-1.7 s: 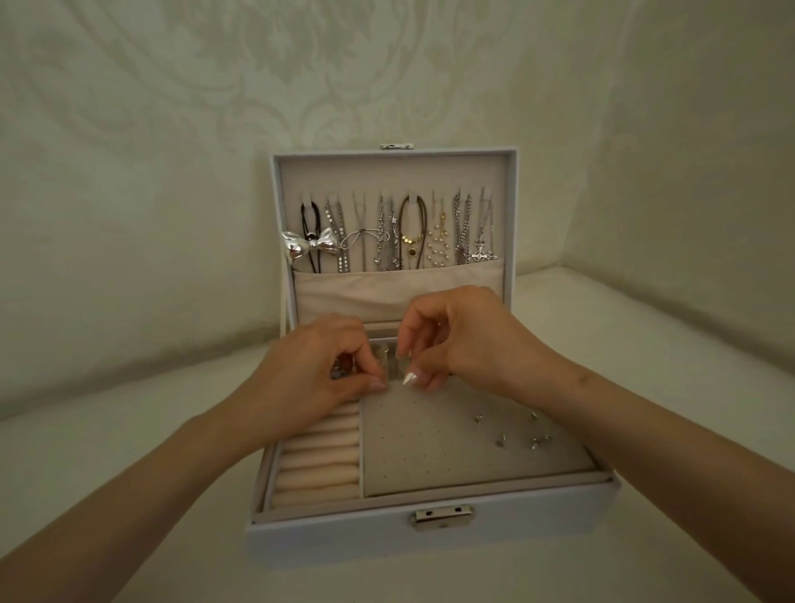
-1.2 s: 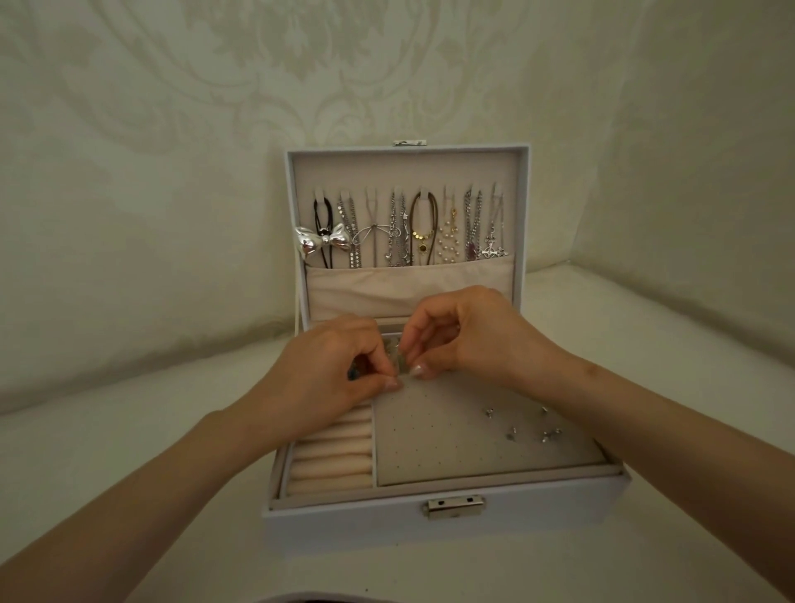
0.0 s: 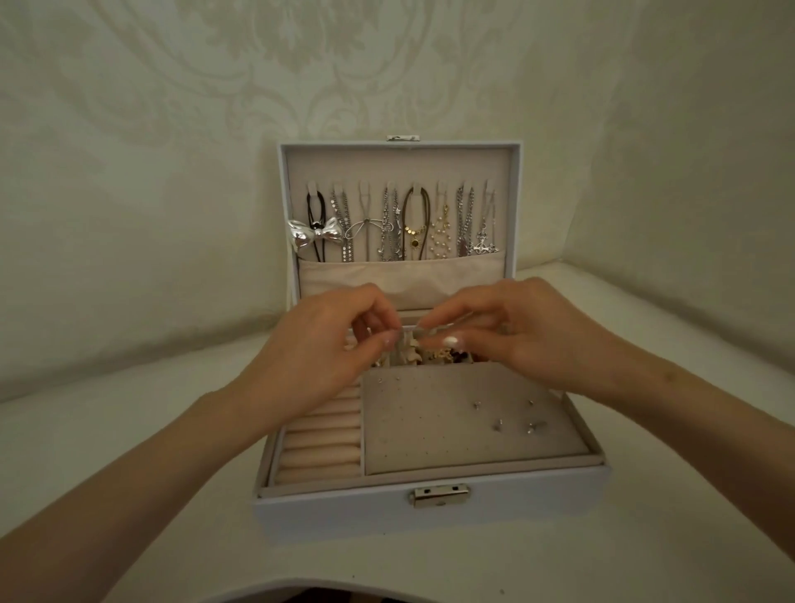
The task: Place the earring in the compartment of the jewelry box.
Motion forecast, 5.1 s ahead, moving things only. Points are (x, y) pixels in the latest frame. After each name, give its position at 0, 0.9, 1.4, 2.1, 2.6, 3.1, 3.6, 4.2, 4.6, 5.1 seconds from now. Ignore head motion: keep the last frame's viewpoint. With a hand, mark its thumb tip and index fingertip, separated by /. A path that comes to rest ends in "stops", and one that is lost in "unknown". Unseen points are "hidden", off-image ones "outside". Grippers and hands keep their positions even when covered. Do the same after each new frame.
small silver stud earring: (405, 328) (431, 322) (447, 336) (407, 367) (424, 345) (399, 381) (409, 385) (397, 376) (397, 376) hidden
small silver stud earring: (476, 405) (476, 405) (476, 405) (476, 405) (476, 405) (471, 405) (460, 361) (404, 350) (403, 343) (415, 359)
left hand: (399, 338)/(405, 334) (431, 323)/(437, 322) (454, 346)/(454, 323) (407, 371)/(414, 358) (435, 341)/(414, 341) (396, 368)/(398, 381) (411, 381)/(408, 390) (399, 366)/(394, 334) (425, 359)/(411, 324) (427, 361)/(417, 351)
right hand: (439, 345)/(418, 326) (461, 409)/(464, 396) (439, 338)/(447, 342) (415, 385)/(400, 369) (424, 351)/(427, 349) (454, 418)/(465, 402) (471, 366)/(459, 362) (407, 354)/(407, 348) (404, 344)/(402, 332) (468, 431)/(474, 411)

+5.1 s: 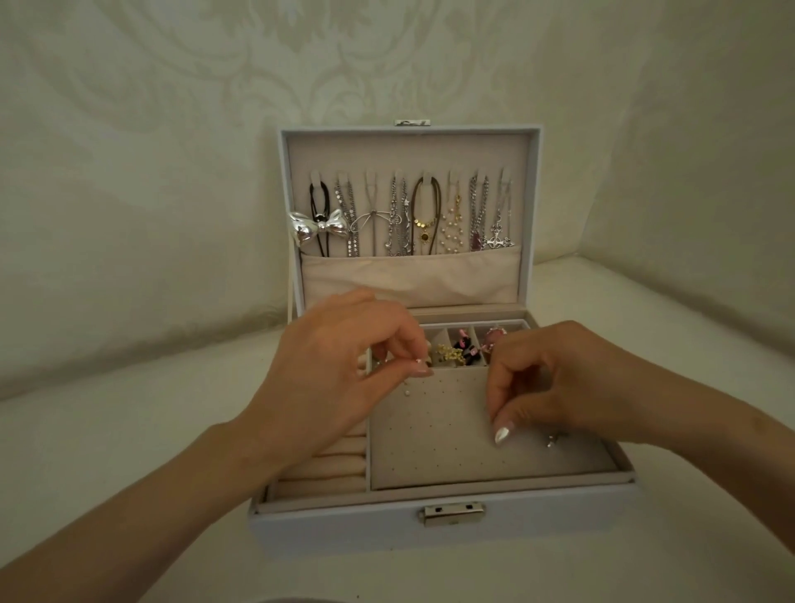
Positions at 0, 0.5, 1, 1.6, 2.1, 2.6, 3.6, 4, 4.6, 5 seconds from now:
small silver stud earring: (426, 364) (430, 377) (437, 381) hidden hidden (443, 382) stops
small silver stud earring: (504, 429) (494, 421) (496, 368) (488, 358) (491, 365) (438, 366) hidden hidden hidden hidden
small silver stud earring: (551, 441) (551, 441) (551, 441) (551, 441) (551, 441) (528, 425) (539, 370) (537, 373) (407, 370) (393, 387)
small silver stud earring: hidden hidden hidden hidden hidden hidden (525, 419) (525, 419) (518, 423) (512, 380)
left hand: (439, 366)/(428, 355) (443, 376)/(424, 373) (450, 382)/(423, 383) (504, 385)/(485, 341) (500, 367)/(483, 355) (451, 370)/(436, 366) (533, 392)/(516, 348) (544, 380)/(532, 356) (418, 374)/(405, 370) (396, 383)/(385, 381)
right hand: (483, 441)/(490, 420) (476, 434)/(495, 413) (492, 377)/(501, 379) (494, 363)/(490, 338) (503, 375)/(500, 329) (519, 438)/(528, 430) (539, 383)/(546, 361) (541, 377)/(567, 338) (506, 439)/(518, 423) (513, 390)/(531, 390)

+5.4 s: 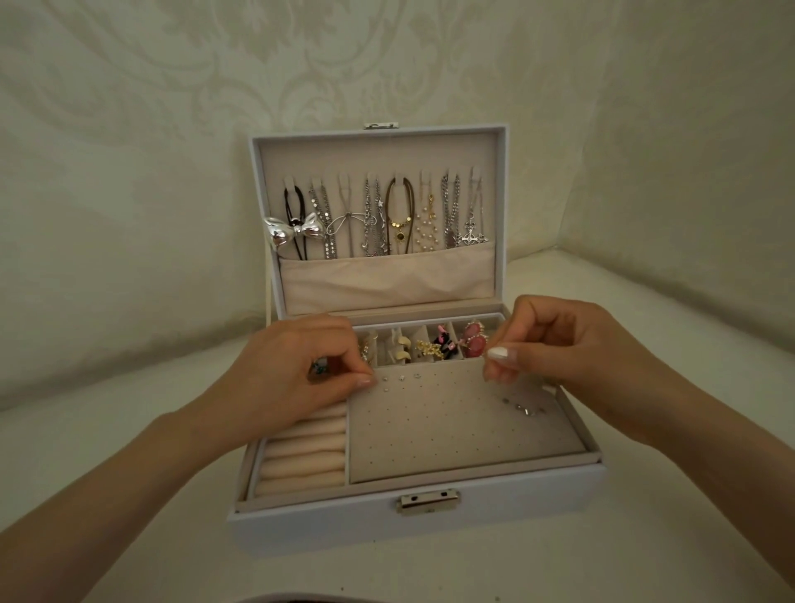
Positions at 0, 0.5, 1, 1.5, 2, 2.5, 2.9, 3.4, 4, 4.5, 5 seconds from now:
small silver stud earring: (487, 354) (487, 355) (490, 351) (489, 357) (490, 345) (482, 356) (458, 351) (458, 362) (403, 359) (432, 365) (447, 364)
small silver stud earring: hidden hidden hidden hidden hidden hidden hidden hidden (482, 396) (474, 366) (471, 360)
left hand: (374, 376)/(361, 383) (374, 378)/(358, 385) (378, 375)/(357, 384) (378, 386)/(362, 397) (479, 384)/(464, 332) (497, 388)/(484, 340) (470, 356)/(472, 311) (466, 363)/(472, 344) (405, 366)/(400, 358) (435, 368)/(430, 364) (450, 368)/(444, 360)
right hand: (496, 361)/(504, 363) (495, 365)/(503, 366) (500, 360)/(502, 360) (501, 365)/(498, 365) (500, 357)/(495, 352) (483, 364)/(473, 346) (486, 420)/(503, 395) (485, 411)/(514, 396) (471, 403)/(495, 398) (476, 378)/(475, 350) (476, 367)/(473, 344)

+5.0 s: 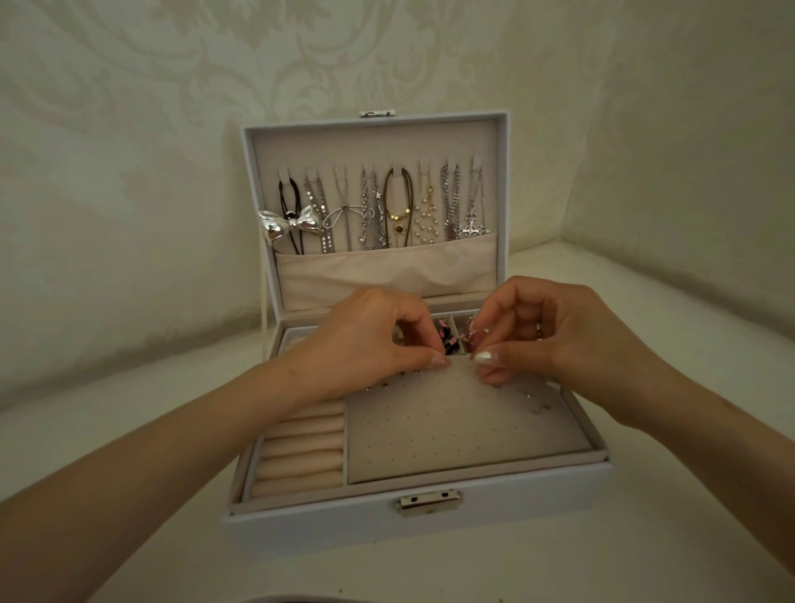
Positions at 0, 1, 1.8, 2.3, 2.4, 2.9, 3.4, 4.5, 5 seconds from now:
small silver stud earring: (472, 356) (474, 355) (472, 352) (461, 373) (461, 375) (408, 335) (425, 348) (461, 361) (457, 364)
small silver stud earring: (497, 385) (497, 385) (497, 385) (488, 385) (487, 385) (478, 384) (483, 372) (504, 349) (495, 354)
left hand: (451, 364)/(444, 356) (445, 363)/(443, 355) (482, 378)/(476, 337) (475, 380)/(482, 351) (472, 376)/(472, 366) (411, 332)/(405, 328) (425, 349)/(425, 342) (467, 364)/(460, 358) (496, 356)/(504, 313)
right hand: (477, 363)/(474, 339) (479, 362)/(483, 329) (472, 347)/(487, 322) (478, 406)/(491, 381) (474, 399)/(489, 383) (465, 386)/(474, 388) (477, 373)/(485, 376) (505, 359)/(511, 349) (496, 360)/(520, 330)

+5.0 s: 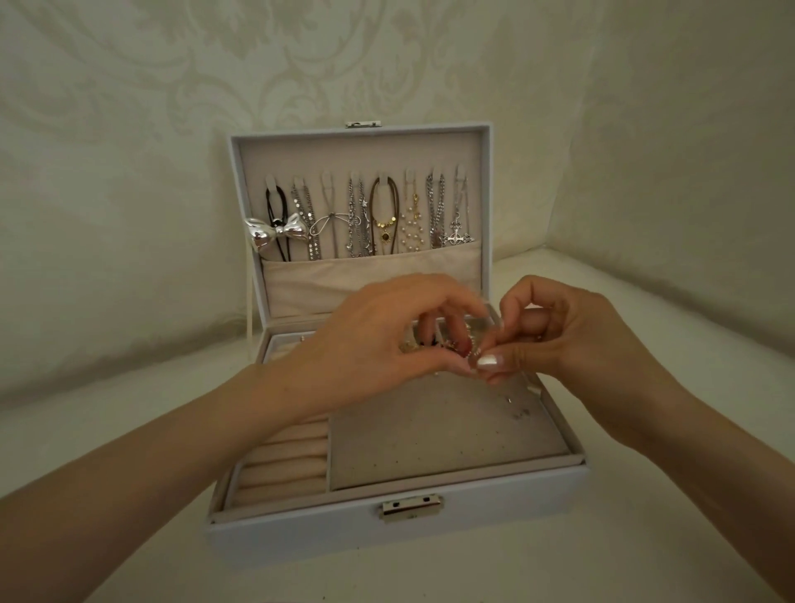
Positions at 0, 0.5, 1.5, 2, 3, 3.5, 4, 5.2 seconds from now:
small silver stud earring: (476, 361) (418, 357) (415, 386) (414, 392) (444, 366) (406, 365) (421, 374) (402, 377)
small silver stud earring: (509, 400) (510, 397) (478, 364) (461, 366) (476, 347) (470, 352) (437, 357) (433, 368)
left hand: (477, 362)/(485, 321) (420, 358)/(415, 355) (417, 386)/(413, 386) (423, 393)/(414, 386) (454, 368)/(441, 365) (411, 364)/(408, 366) (428, 371)/(416, 376) (407, 377)/(404, 376)
right hand: (478, 367)/(500, 337) (500, 406)/(505, 394) (474, 377)/(482, 370) (465, 376)/(457, 367) (481, 357)/(478, 346) (472, 363)/(471, 334) (439, 368)/(438, 341) (432, 381)/(438, 359)

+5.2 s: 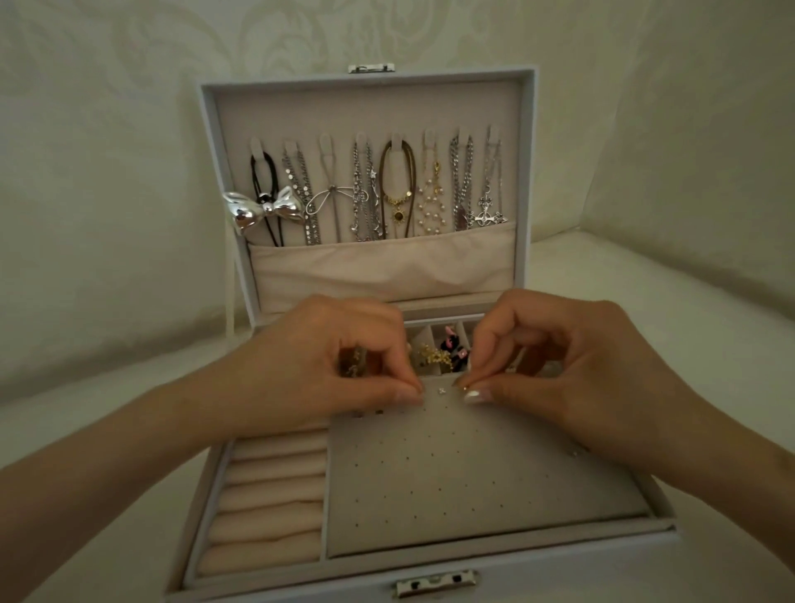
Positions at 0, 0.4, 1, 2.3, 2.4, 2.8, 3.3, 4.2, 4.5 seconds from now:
small silver stud earring: (421, 395) (404, 374) (405, 400) hidden hidden (401, 410) stops
small silver stud earring: (463, 389) (458, 382) (466, 385) (488, 383) (486, 385) (449, 348) (440, 361) (443, 367) (421, 386)
small silver stud earring: (583, 448) (583, 448) (583, 448) (583, 448) (583, 448) (571, 450) (525, 398) (495, 362) (481, 373)
small silver stud earring: (576, 453) (576, 453) (576, 453) (576, 453) (576, 453) (559, 447) (519, 436) stops
left hand: (428, 397)/(423, 393) (405, 374)/(407, 369) (412, 396)/(405, 398) (522, 420)/(508, 355) (521, 415)/(511, 349) (466, 356)/(450, 351) (451, 380)/(446, 363) (458, 384)/(443, 367) (427, 393)/(424, 383)
right hand: (460, 400)/(471, 377) (455, 391)/(465, 371) (463, 395)/(478, 371) (512, 381)/(498, 345) (550, 433)/(530, 388) (569, 508)/(558, 463) (525, 427)/(539, 408) (502, 368)/(487, 349) (483, 384)/(470, 343)

